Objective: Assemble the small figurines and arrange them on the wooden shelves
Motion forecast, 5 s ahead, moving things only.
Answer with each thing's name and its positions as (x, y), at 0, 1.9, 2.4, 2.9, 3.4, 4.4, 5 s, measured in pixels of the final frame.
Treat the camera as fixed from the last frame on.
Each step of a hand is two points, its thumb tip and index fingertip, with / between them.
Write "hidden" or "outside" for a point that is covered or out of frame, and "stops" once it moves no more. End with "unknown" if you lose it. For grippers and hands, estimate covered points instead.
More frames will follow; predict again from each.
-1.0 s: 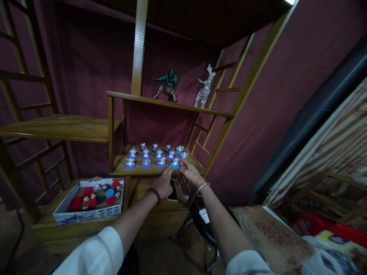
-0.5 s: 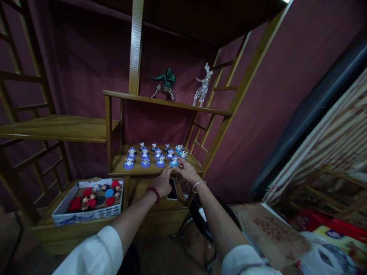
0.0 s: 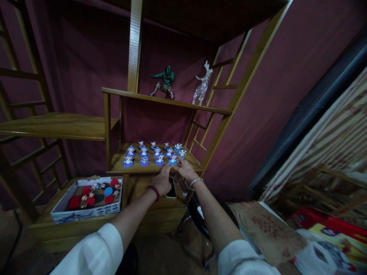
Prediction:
left hand: (167, 182)/(174, 167) (107, 227)/(112, 220) (96, 207)/(102, 200) (90, 199)/(93, 199) (92, 198)/(95, 199) (94, 196)/(95, 198) (94, 195)/(96, 194)

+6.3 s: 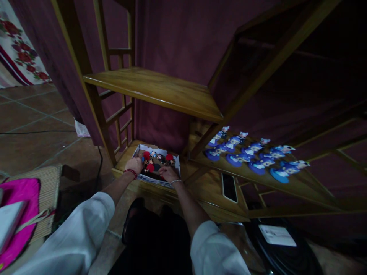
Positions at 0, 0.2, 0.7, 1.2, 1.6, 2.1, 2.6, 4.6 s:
round blue figurine base: (142, 160) (142, 159) hidden hidden hidden hidden hidden (161, 190)

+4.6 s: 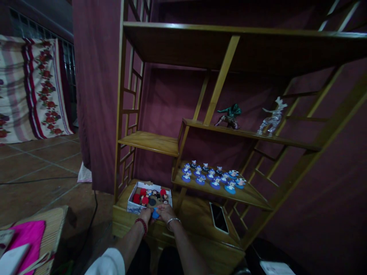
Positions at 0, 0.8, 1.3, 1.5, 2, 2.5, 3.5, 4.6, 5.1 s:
round blue figurine base: (155, 214) (155, 205) (156, 201) (156, 200) (150, 199) hidden hidden hidden (152, 201)
right hand: (157, 210)/(155, 209) (155, 202)/(154, 202) (158, 199)/(156, 197) (158, 199)/(156, 198) (154, 198)/(152, 199) unknown

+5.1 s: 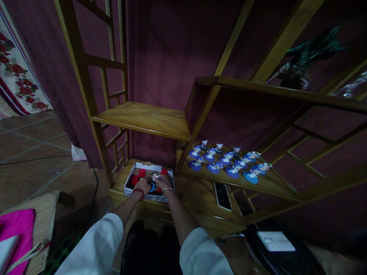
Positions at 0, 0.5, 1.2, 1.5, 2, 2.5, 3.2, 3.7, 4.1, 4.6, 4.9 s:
round blue figurine base: (153, 186) (155, 187) (165, 202) (176, 215) (198, 231) (201, 234) (201, 239) (199, 242) stops
small white and blue figurine: (155, 176) (156, 179) (169, 192) (179, 207) (201, 222) (203, 225) (206, 229) (205, 234) (208, 237) stops
left hand: (150, 186)/(152, 184) (153, 184)/(154, 183) (165, 196)/(167, 196) (174, 205)/(178, 206) (196, 231)/(198, 227) (198, 233)/(201, 226) (198, 243)/(198, 231) (198, 247)/(198, 234) (198, 247)/(200, 231) (199, 247)/(199, 232) (198, 248)/(198, 237)
right hand: (154, 178)/(154, 177) (157, 178)/(158, 178) (167, 193)/(170, 190) (179, 204)/(180, 198) (198, 217)/(197, 210) (201, 222)/(199, 211) (203, 232)/(201, 215) (204, 235)/(200, 214) (205, 236)/(200, 216) (205, 237)/(200, 217) (203, 237)/(199, 219)

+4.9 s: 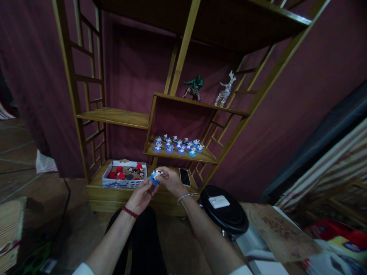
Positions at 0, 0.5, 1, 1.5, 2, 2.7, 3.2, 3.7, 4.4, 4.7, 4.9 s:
round blue figurine base: (154, 180) (154, 182) (152, 182) (151, 183) (150, 184) (150, 182) (147, 181) (144, 180) (142, 178) stops
small white and blue figurine: (157, 174) (155, 176) (154, 175) (152, 177) (151, 178) (151, 176) (148, 173) (145, 174) (142, 172) stops
left hand: (153, 182)/(153, 178) (152, 183)/(152, 178) (151, 184)/(150, 180) (149, 184)/(149, 180) (148, 185)/(148, 181) (148, 183)/(148, 177) (145, 182)/(146, 177) (143, 182)/(142, 175) (141, 179)/(141, 173) (140, 177)/(141, 170) (142, 176)/(142, 169)
right hand: (156, 177)/(155, 171) (156, 179)/(151, 172) (153, 179)/(148, 172) (152, 179)/(147, 175) (150, 181)/(146, 176) (150, 180)/(146, 174) (149, 178)/(144, 171) (145, 177)/(140, 173) (143, 175)/(137, 169) (144, 178)/(142, 160) (144, 181)/(143, 164)

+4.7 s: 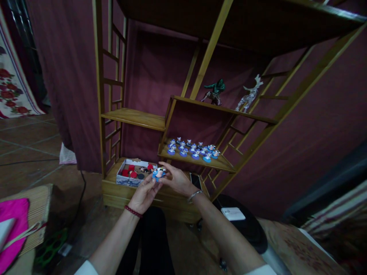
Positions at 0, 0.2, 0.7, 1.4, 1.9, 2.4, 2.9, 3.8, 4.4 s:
round blue figurine base: (158, 177) (159, 178) (168, 179) (177, 170) (180, 168) (177, 170) (169, 170) (173, 171) (182, 177)
small white and blue figurine: (159, 172) (159, 173) (169, 173) (178, 165) (180, 163) (178, 166) (169, 167) (173, 167) (182, 174)
left hand: (157, 179)/(157, 172) (158, 178)/(158, 171) (167, 180)/(166, 173) (176, 172)/(174, 168) (178, 170)/(178, 165) (177, 171)/(175, 167) (168, 169)/(165, 163) (174, 170)/(175, 165) (184, 177)/(184, 173)
right hand: (160, 181)/(158, 163) (159, 184)/(159, 166) (168, 175)/(165, 169) (178, 167)/(174, 162) (180, 174)/(183, 157) (177, 174)/(178, 161) (167, 174)/(169, 161) (171, 176)/(172, 163) (181, 182)/(182, 169)

